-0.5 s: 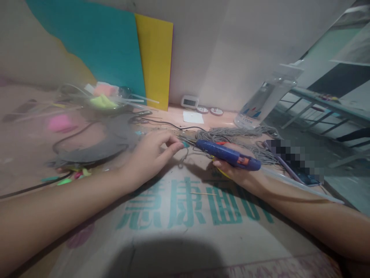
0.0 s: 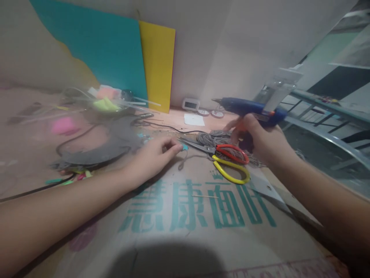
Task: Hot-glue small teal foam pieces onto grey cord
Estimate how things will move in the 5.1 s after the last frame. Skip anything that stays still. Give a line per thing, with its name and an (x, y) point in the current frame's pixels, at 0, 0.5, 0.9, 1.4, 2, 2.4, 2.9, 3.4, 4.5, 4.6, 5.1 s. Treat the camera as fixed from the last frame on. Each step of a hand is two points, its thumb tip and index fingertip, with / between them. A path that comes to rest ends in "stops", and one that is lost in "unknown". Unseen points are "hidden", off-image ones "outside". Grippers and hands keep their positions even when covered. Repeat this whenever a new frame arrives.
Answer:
blue hot glue gun: (251, 114) (222, 115) (212, 115) stops
small teal foam piece on short grey cord: (185, 148) (185, 148) (185, 145) (182, 139) (187, 150) (187, 150) (186, 149) (186, 147) (188, 152) (188, 152) (190, 155)
left hand: (183, 145)/(178, 154) (183, 146)/(178, 154) (182, 143)/(178, 152) (179, 138)/(175, 147) (185, 147)/(178, 156) (185, 148)/(178, 156) (183, 147)/(176, 155) (183, 146)/(177, 154) (187, 150)/(180, 158) (186, 150)/(180, 157) (187, 153)/(182, 160)

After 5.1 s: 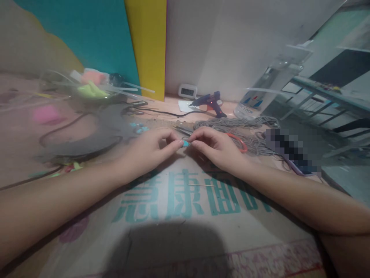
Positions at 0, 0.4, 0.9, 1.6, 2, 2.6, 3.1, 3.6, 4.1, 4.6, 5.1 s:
small teal foam piece on short grey cord: (186, 144) (186, 142) (186, 140) (187, 143) (185, 154) (185, 153) (187, 150) stops
right hand: (192, 142)/(190, 143) (190, 142)/(191, 151) (189, 144)/(187, 148) (189, 144)/(188, 149) (186, 155)/(189, 159) (187, 154)/(188, 157) (188, 151)/(189, 154) (187, 152)/(189, 155) (190, 145)/(189, 158) (212, 125)/(203, 127) (188, 149)/(187, 147)

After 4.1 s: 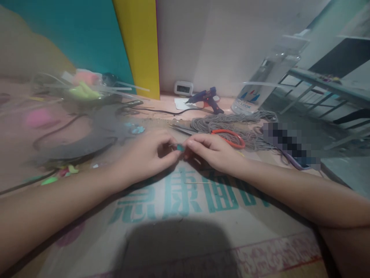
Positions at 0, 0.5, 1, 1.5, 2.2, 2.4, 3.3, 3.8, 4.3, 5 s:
left hand: (179, 153)/(174, 155) (181, 154)/(172, 157) (180, 154)/(173, 158) (180, 156)/(174, 158) (180, 155)/(173, 159) (182, 154)/(175, 157) (179, 147)/(175, 152) (180, 151)/(177, 154) (182, 152)/(175, 158) (181, 146)/(175, 154)
right hand: (185, 143)/(185, 156) (206, 122)/(198, 124) (184, 148)/(182, 145) (183, 152)/(183, 151) (183, 151)/(182, 151) (183, 150)/(184, 151) (184, 148)/(187, 147) (183, 146)/(187, 147) (184, 147)/(184, 146) (186, 141)/(188, 145)

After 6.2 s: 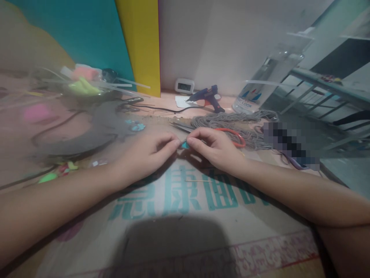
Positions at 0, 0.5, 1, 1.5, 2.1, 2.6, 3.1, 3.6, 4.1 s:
left hand: (182, 142)/(173, 158) (183, 148)/(176, 158) (182, 148)/(176, 159) (183, 153)/(179, 154) (180, 148)/(177, 156) (180, 145)/(175, 155) (178, 152)/(173, 159) (178, 137)/(177, 134) (183, 140)/(179, 148)
right hand: (187, 140)/(188, 146) (186, 143)/(187, 149) (186, 142)/(186, 145) (187, 142)/(189, 146) (189, 136)/(187, 147) (197, 125)/(198, 132) (184, 144)/(186, 147) (188, 135)/(191, 140) (187, 139)/(189, 142)

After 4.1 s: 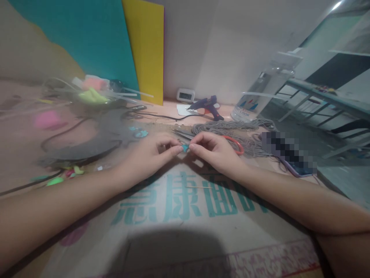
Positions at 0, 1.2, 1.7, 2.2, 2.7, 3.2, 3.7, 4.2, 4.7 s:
blue hot glue gun: (206, 105) (206, 105) (206, 105) (206, 105) (206, 105) (206, 105) (212, 99) (224, 128) (218, 145)
small teal foam piece on short grey cord: (186, 148) (187, 145) (186, 146) (183, 144) (185, 144) (185, 147) (185, 148) (182, 145) (179, 142)
left hand: (184, 147)/(181, 155) (185, 148)/(186, 153) (185, 147)/(183, 153) (183, 144)/(178, 151) (183, 146)/(179, 152) (184, 147)/(178, 154) (183, 148)/(179, 154) (179, 146)/(177, 151) (175, 144)/(173, 149)
right hand: (189, 146)/(190, 149) (189, 144)/(191, 152) (188, 143)/(190, 153) (210, 114)/(211, 131) (220, 119)/(222, 111) (216, 118)/(219, 108) (208, 109)/(211, 110) (210, 136)/(208, 138) (205, 152)/(212, 153)

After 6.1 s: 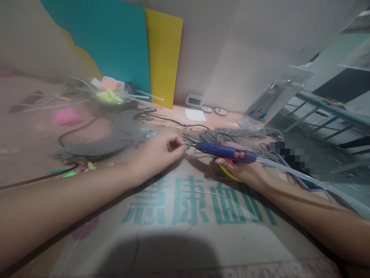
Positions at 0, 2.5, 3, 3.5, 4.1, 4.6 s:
blue hot glue gun: (225, 152) hidden (214, 109) stops
small teal foam piece on short grey cord: (188, 147) (190, 147) (191, 144) (189, 139) (194, 146) (192, 150)
left hand: (186, 148)/(182, 152) (188, 147)/(185, 153) (189, 144)/(184, 150) (189, 141)/(184, 148) (189, 144)/(184, 150) (189, 141)/(188, 144)

